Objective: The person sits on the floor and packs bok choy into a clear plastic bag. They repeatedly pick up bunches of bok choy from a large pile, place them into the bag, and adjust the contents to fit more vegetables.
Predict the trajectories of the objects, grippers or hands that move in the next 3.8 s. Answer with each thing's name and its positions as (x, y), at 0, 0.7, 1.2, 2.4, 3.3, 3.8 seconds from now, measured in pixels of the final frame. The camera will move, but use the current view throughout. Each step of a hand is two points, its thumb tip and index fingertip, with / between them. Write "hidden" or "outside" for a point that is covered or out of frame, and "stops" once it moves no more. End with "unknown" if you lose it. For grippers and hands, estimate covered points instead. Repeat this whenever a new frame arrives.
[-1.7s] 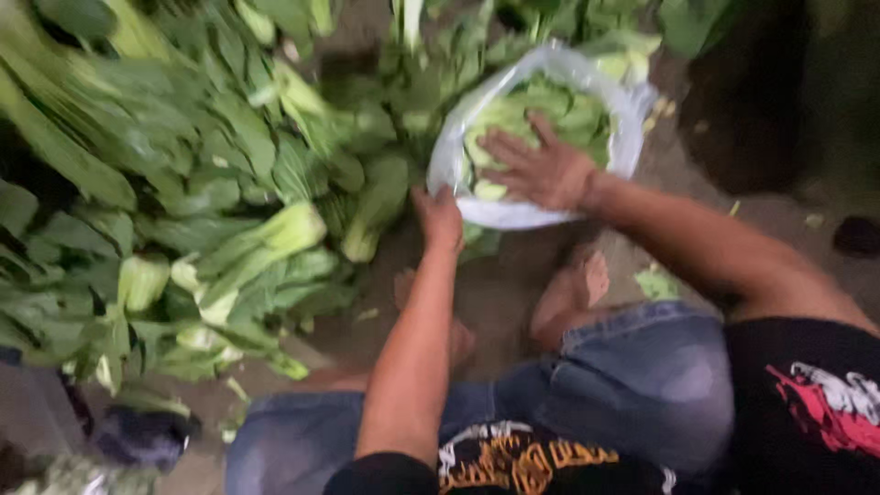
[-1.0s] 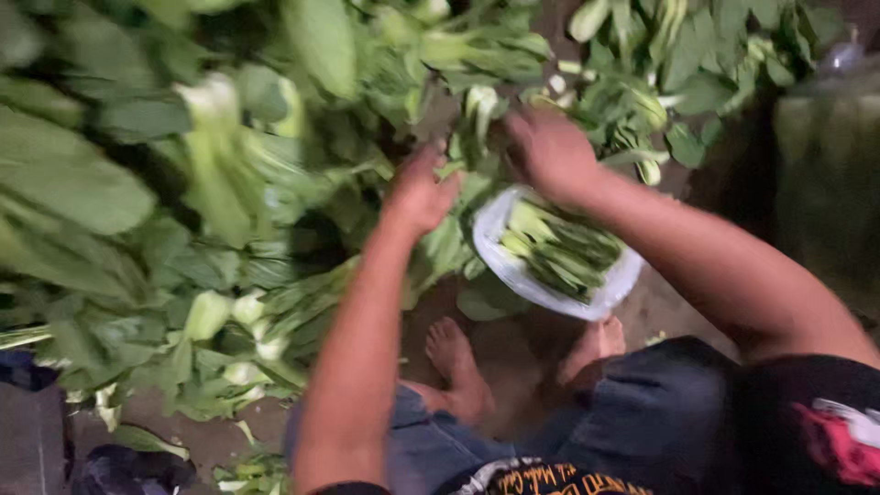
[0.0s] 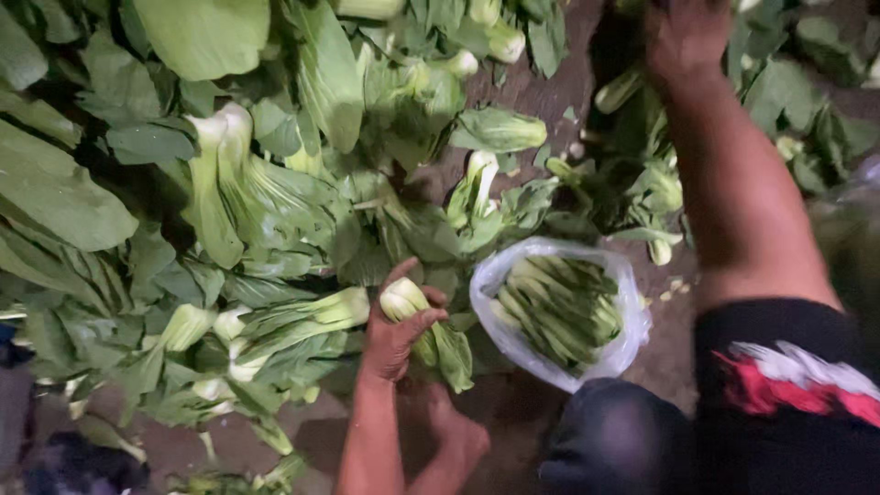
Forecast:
bunch of bok choy: (424, 327) (401, 291) (412, 277) (400, 282) (489, 339) (334, 436)
left hand: (435, 311)/(419, 264) (405, 291)/(380, 249) (433, 293)/(406, 248) (414, 313)/(392, 251) (479, 333)/(466, 297) (335, 443)/(307, 398)

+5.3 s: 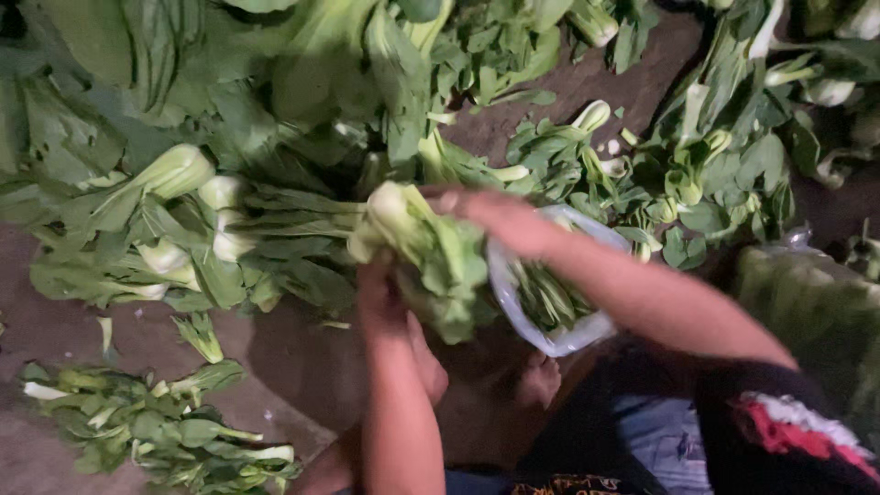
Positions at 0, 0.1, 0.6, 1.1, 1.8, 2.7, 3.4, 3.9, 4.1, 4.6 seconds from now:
bunch of bok choy: (419, 254) (415, 268) (394, 268) (412, 223) (423, 295) (458, 269) (493, 230) (532, 230) (527, 224) (510, 228)
left hand: (410, 244)/(385, 203) (406, 249)/(384, 202) (395, 275)/(370, 213) (422, 239)/(389, 177) (390, 266)/(407, 211) (450, 235)/(436, 166) (491, 243)/(462, 160) (522, 236)/(485, 156) (523, 234)/(490, 155) (521, 245)/(499, 170)
right hand: (454, 199)/(433, 189) (483, 152)/(468, 140) (524, 142)/(506, 101) (431, 208)/(440, 164) (459, 50)/(461, 50) (698, 126)/(720, 98) (544, 234)/(551, 186) (590, 198)/(572, 179) (587, 213)/(585, 184) (540, 229)/(570, 185)

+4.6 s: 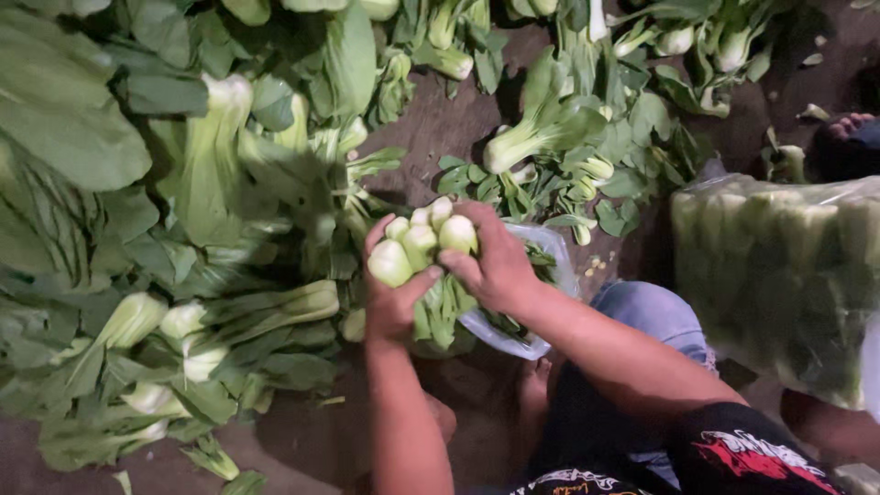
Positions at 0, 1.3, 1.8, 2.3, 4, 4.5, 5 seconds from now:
left hand: (439, 272)/(399, 216) (429, 254)/(393, 204) unknown
right hand: (447, 253)/(459, 208) (445, 225)/(452, 181) (468, 130)/(472, 138) unknown

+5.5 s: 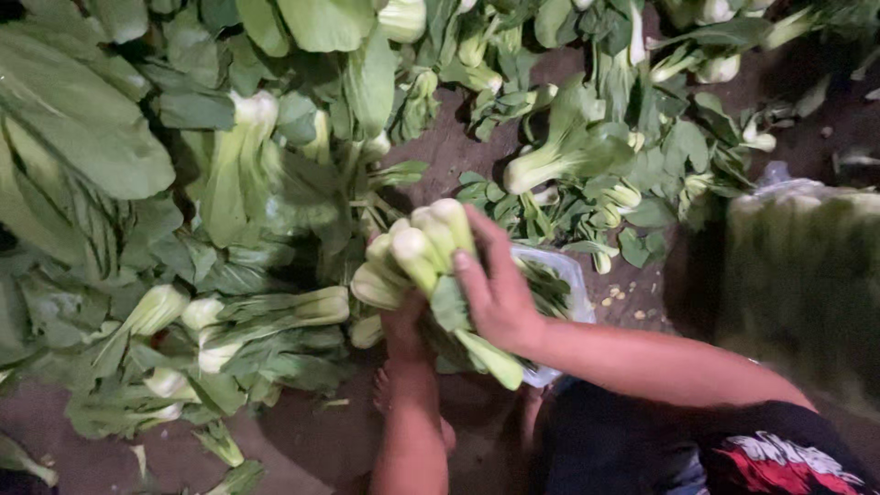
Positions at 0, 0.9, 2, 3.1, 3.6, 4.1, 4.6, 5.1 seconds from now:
bunch of bok choy: (429, 272) hidden hidden hidden (442, 313) (459, 351) (499, 446) outside
large bok choy head: (553, 155) hidden hidden hidden (468, 292) (490, 332) hidden hidden
right hand: (462, 256)/(470, 207) (726, 100)/(740, 87) (498, 152)/(549, 136) (541, 200)/(557, 126) (500, 282)/(522, 185) (519, 338)/(571, 246) (576, 469)/(627, 403) outside

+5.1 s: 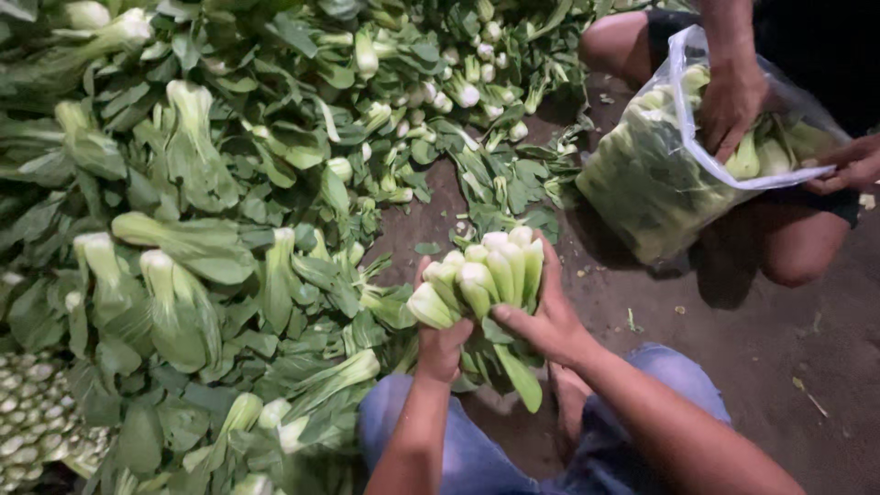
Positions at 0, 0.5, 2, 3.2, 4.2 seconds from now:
bunch of bok choy: (481, 292) (468, 276) (498, 245) (482, 316) (490, 309)
left hand: (471, 320)/(427, 260) (457, 305)/(418, 247) (465, 275)/(456, 261) (451, 336)/(441, 322) (455, 290)/(448, 281)
right hand: (500, 307)/(537, 235) (482, 290)/(533, 206) (502, 271)/(514, 218) (486, 336)/(478, 279) (486, 328)/(475, 282)

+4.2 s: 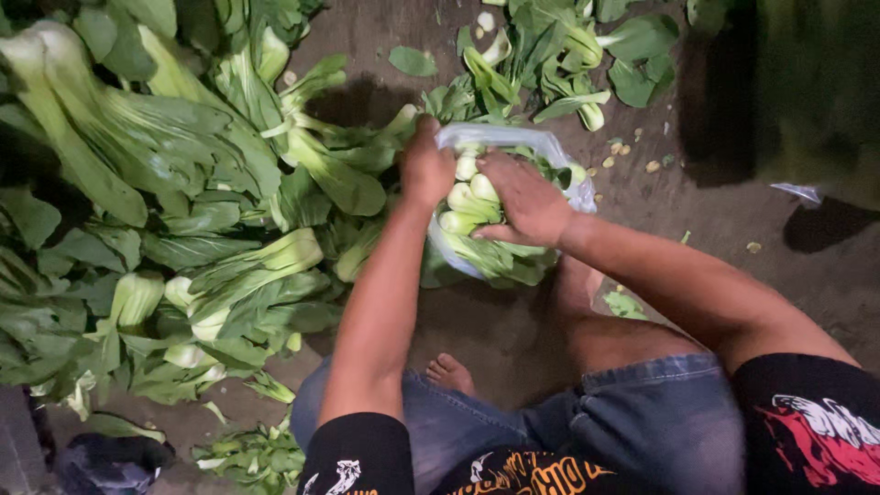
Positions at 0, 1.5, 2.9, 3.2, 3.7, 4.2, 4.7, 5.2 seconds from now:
bunch of bok choy: (492, 213) (492, 220) (492, 232) (495, 230) (496, 230) (486, 225) (491, 219) (500, 221)
left hand: (448, 141)/(439, 121) (450, 139)/(449, 121) (456, 139)/(451, 125) (458, 145)/(452, 127) (461, 143)/(459, 126) (429, 225)/(425, 220) (416, 231)/(415, 218) (427, 242)/(426, 231)
right hand: (478, 237)/(479, 160) (468, 161)/(465, 131) (468, 181)/(475, 147) (468, 155)/(461, 142) (468, 159)/(478, 157) (477, 254)/(456, 187) (446, 250)/(461, 178) (447, 259)/(462, 192)

